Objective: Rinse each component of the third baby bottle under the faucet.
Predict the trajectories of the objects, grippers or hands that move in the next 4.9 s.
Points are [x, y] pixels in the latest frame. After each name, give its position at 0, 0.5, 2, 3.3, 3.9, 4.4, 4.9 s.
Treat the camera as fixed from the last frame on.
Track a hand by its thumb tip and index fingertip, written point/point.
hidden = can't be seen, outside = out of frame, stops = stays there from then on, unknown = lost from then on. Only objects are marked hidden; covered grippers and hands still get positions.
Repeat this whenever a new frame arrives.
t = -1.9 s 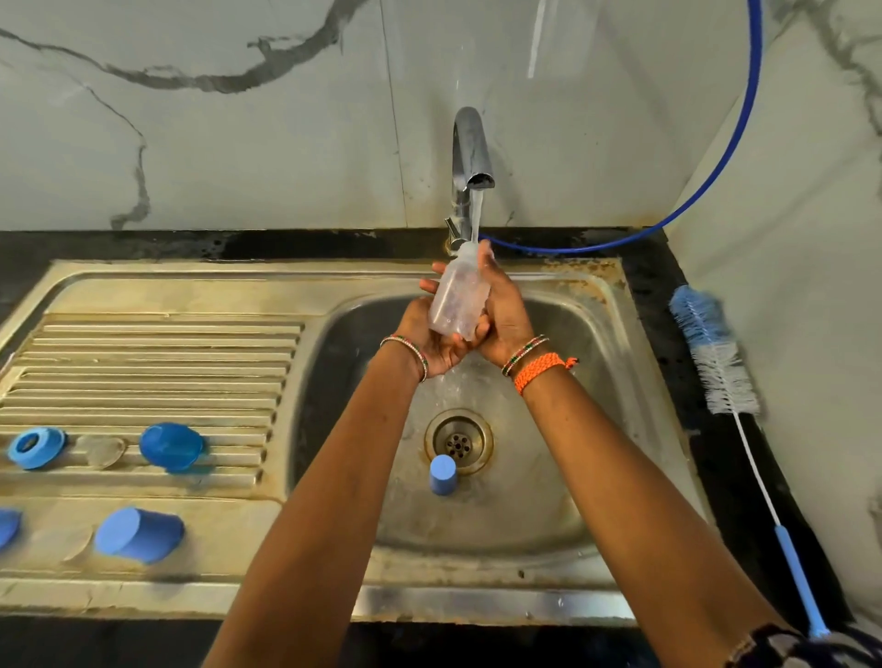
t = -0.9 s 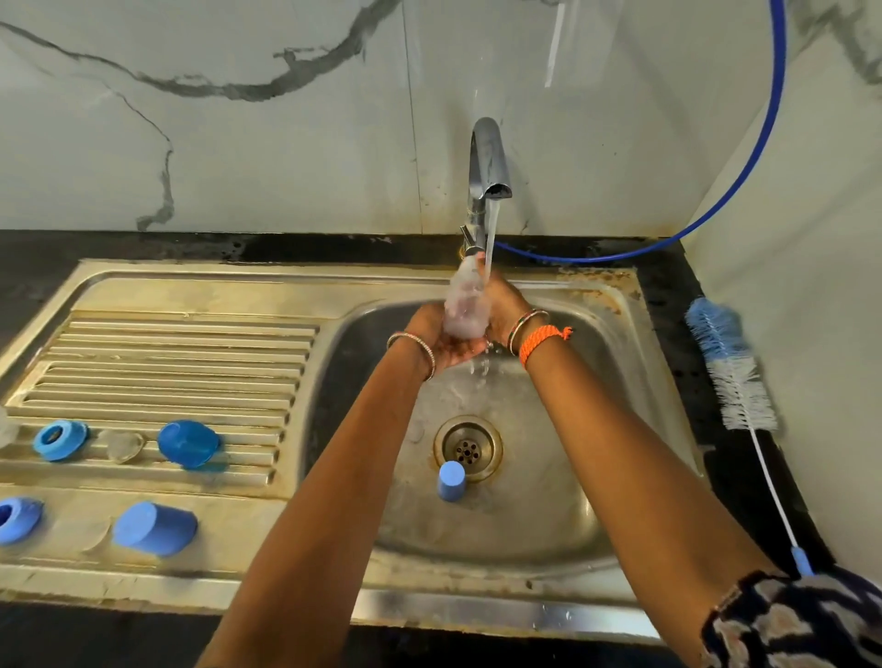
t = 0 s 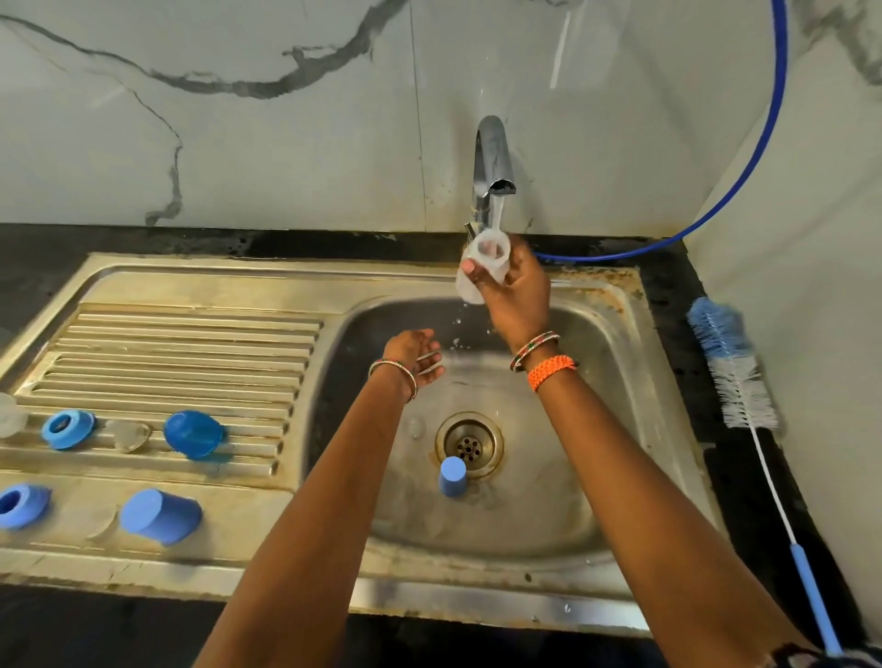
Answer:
small clear baby bottle: [482, 266] [487, 313] [470, 330] [454, 317] [479, 342] [453, 321] [470, 318]
left hand: [423, 339]/[437, 336] [419, 346]/[439, 341] [415, 364]/[433, 363] [419, 360]/[437, 360] [423, 367]/[440, 365] [419, 358]/[433, 359] [457, 341]/[453, 310]
right hand: [464, 265]/[486, 242] [470, 310]/[487, 299] [457, 332]/[480, 313] [475, 306]/[461, 310] [471, 332]/[480, 307] [472, 301]/[475, 288] [481, 333]/[463, 332]

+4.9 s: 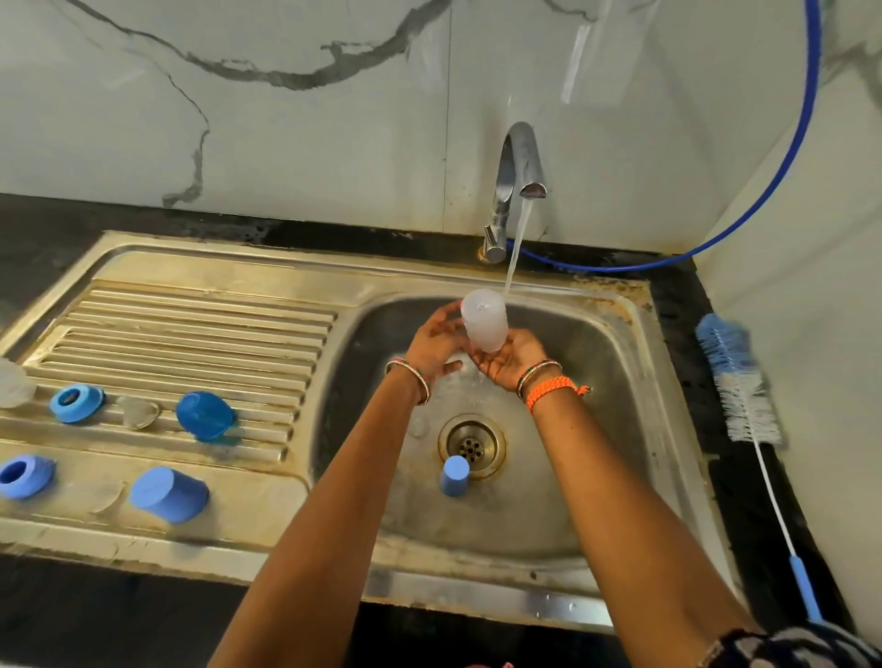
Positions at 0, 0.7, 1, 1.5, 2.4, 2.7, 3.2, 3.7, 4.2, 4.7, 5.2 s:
small clear baby bottle: [484, 320] [192, 283] [63, 316] [52, 319] [37, 325] [37, 325] hidden hidden hidden hidden hidden
small blue screw ring: hidden [412, 383] [412, 383] [412, 383] [412, 383] [412, 383] [412, 383] [417, 371] [496, 288] [510, 284] [511, 282]
left hand: [472, 340]/[469, 310] [166, 310]/[142, 257] outside outside [143, 234]/[162, 217] [387, 341]/[398, 341] [410, 384]/[416, 373] [414, 374]/[411, 373] [495, 304]/[495, 302] [491, 298]/[507, 287] [494, 269]/[495, 269]
right hand: [495, 335]/[478, 332] [158, 295]/[186, 256] [12, 321]/[45, 289] outside/[22, 289] [278, 277]/[267, 271] [452, 392]/[445, 394] [437, 392]/[428, 381] [460, 352]/[454, 356] [497, 277]/[483, 282] [513, 268]/[504, 275] [527, 263]/[502, 270]

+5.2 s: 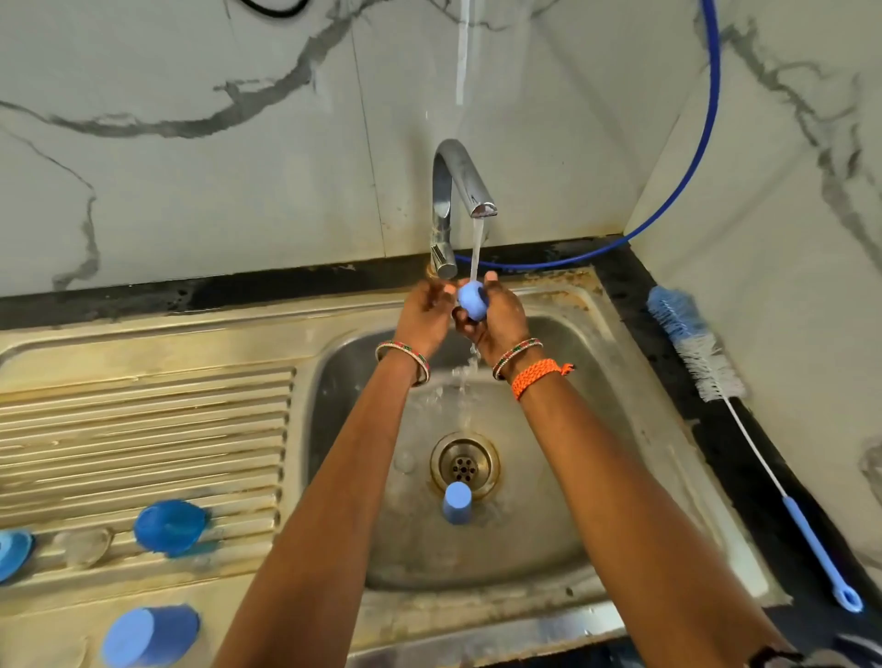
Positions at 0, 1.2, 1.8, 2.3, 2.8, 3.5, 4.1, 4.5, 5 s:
small blue screw ring: [473, 299] [471, 311] [454, 299] [456, 319] [449, 318] [463, 328] [472, 324] [428, 351] [85, 437]
left hand: [453, 289]/[454, 288] [447, 303]/[471, 318] [439, 290]/[454, 280] [430, 308]/[465, 320] [440, 295]/[450, 333] [433, 336]/[447, 347] [467, 332]/[467, 322] [335, 372]/[342, 350] outside
right hand: [484, 277]/[461, 289] [462, 324]/[461, 302] [493, 337]/[460, 291] [464, 330]/[465, 321] [480, 363]/[449, 314] [459, 336]/[456, 323] [480, 322]/[468, 319] [409, 364]/[426, 342] [67, 466]/[65, 418]

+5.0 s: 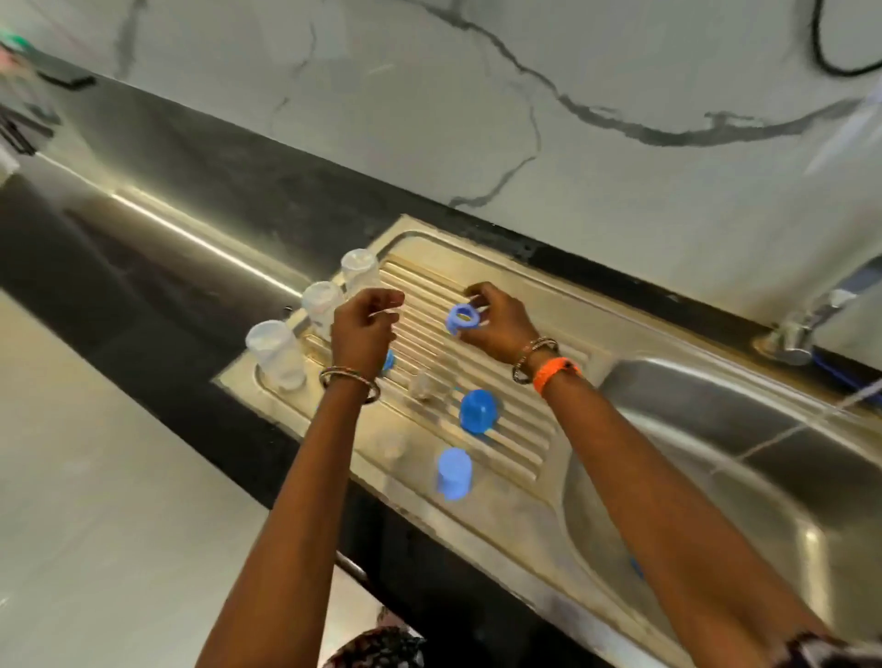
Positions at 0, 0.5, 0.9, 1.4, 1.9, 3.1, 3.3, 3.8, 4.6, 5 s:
small blue screw ring: [463, 320] [403, 325] stops
clear bottle nipple: hidden hidden hidden hidden [788, 421] [765, 435] [673, 406] [469, 340] [449, 350] [449, 350]
small light blue bottle cap: [637, 566] [637, 566] [637, 566] [637, 566] [637, 566] [637, 566] [637, 566] [637, 566] [637, 566] [694, 476]
left hand: [386, 322]/[401, 304] [323, 309]/[345, 288] [479, 317]/[498, 305] [626, 441]/[647, 440] [781, 399]/[778, 412] [694, 420]/[724, 414] [683, 404]/[706, 399] [394, 319]/[410, 297] [685, 419]/[711, 419] [700, 461]/[684, 480]
right hand: [454, 332]/[463, 302] [398, 336]/[402, 313] [567, 337]/[567, 319] [614, 498]/[610, 473] [774, 407]/[776, 401] [772, 433]/[750, 435] [724, 453]/[730, 465] [466, 348]/[464, 335] [677, 512]/[667, 497] [711, 483]/[715, 473]

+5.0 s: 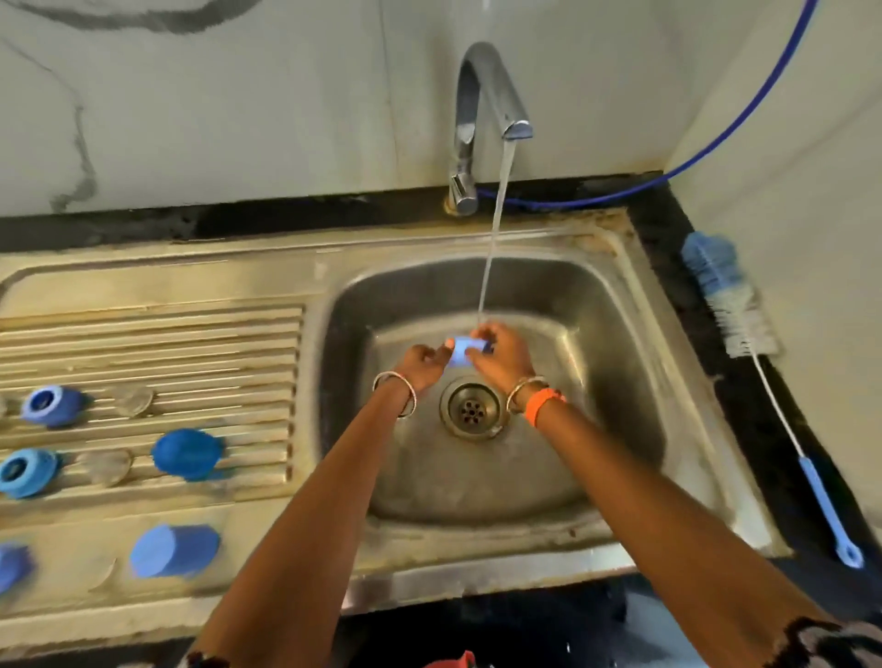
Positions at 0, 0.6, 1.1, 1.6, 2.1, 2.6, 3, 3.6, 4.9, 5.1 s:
small light blue bottle cap: [467, 350] [488, 250] [487, 274] [474, 283] [459, 303] [473, 297] [463, 320] [473, 290] [177, 368] [175, 380]
left hand: [452, 342]/[448, 366] [492, 238]/[486, 243] [438, 253]/[439, 223] [434, 255]/[438, 229] [438, 254]/[443, 234] [445, 245]/[446, 226] [453, 246]/[458, 201] [459, 247]/[467, 196] outside outside
right hand: [469, 355]/[470, 343] [468, 272]/[465, 257] [468, 292]/[480, 266] [467, 264]/[459, 290] [456, 293]/[466, 292] [470, 311]/[472, 293] [458, 329]/[467, 311] [465, 306]/[472, 280] [180, 387]/[158, 364] [176, 390]/[154, 373]

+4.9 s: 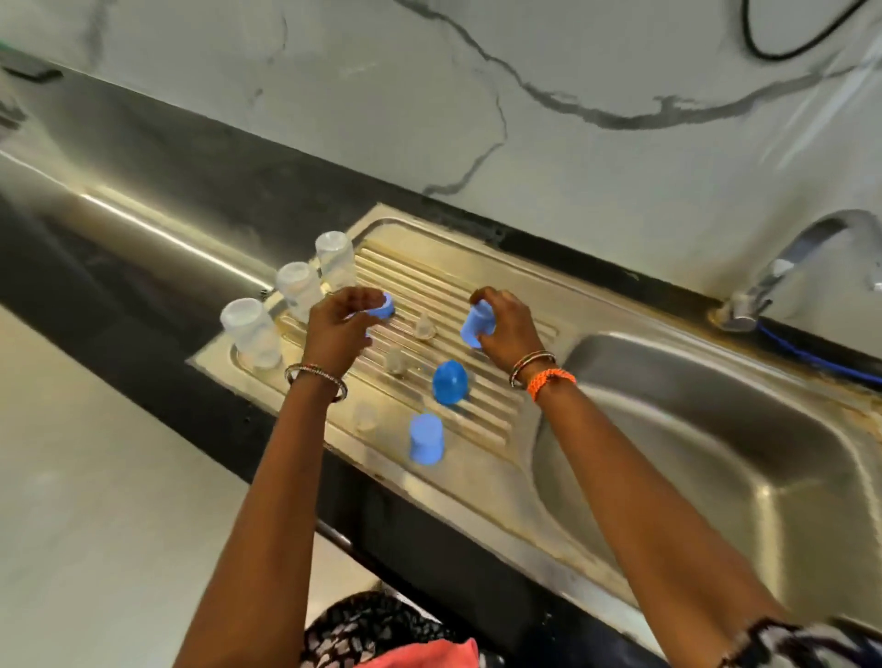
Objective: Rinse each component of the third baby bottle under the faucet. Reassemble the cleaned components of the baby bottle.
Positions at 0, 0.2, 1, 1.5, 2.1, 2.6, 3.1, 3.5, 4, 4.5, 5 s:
large clear baby bottle: [252, 333] [252, 333] [233, 322] [650, 295] [638, 477] [381, 347] [247, 331] stops
large blue screw ring: [319, 384] [319, 384] [319, 384] [319, 384] [319, 384] [319, 384] [313, 380] [308, 376] [598, 389] [528, 362] [318, 300]
left hand: [370, 318]/[382, 299] [350, 315]/[361, 296] [174, 317]/[196, 292] [460, 310]/[481, 297] [546, 394]/[569, 378] [358, 354]/[370, 322] [220, 334]/[236, 315] [179, 276]/[192, 265] [413, 297]/[429, 296] [459, 347]/[480, 360] [302, 290]/[304, 286]
right hand: [485, 336]/[473, 315] [472, 338]/[459, 319] [227, 341]/[235, 294] [637, 323]/[682, 263] [624, 469]/[659, 466] [361, 374]/[382, 336] [240, 348]/[273, 306] [292, 374]/[307, 355] [569, 400]/[604, 386] [509, 351]/[537, 362] [352, 408]/[359, 389]

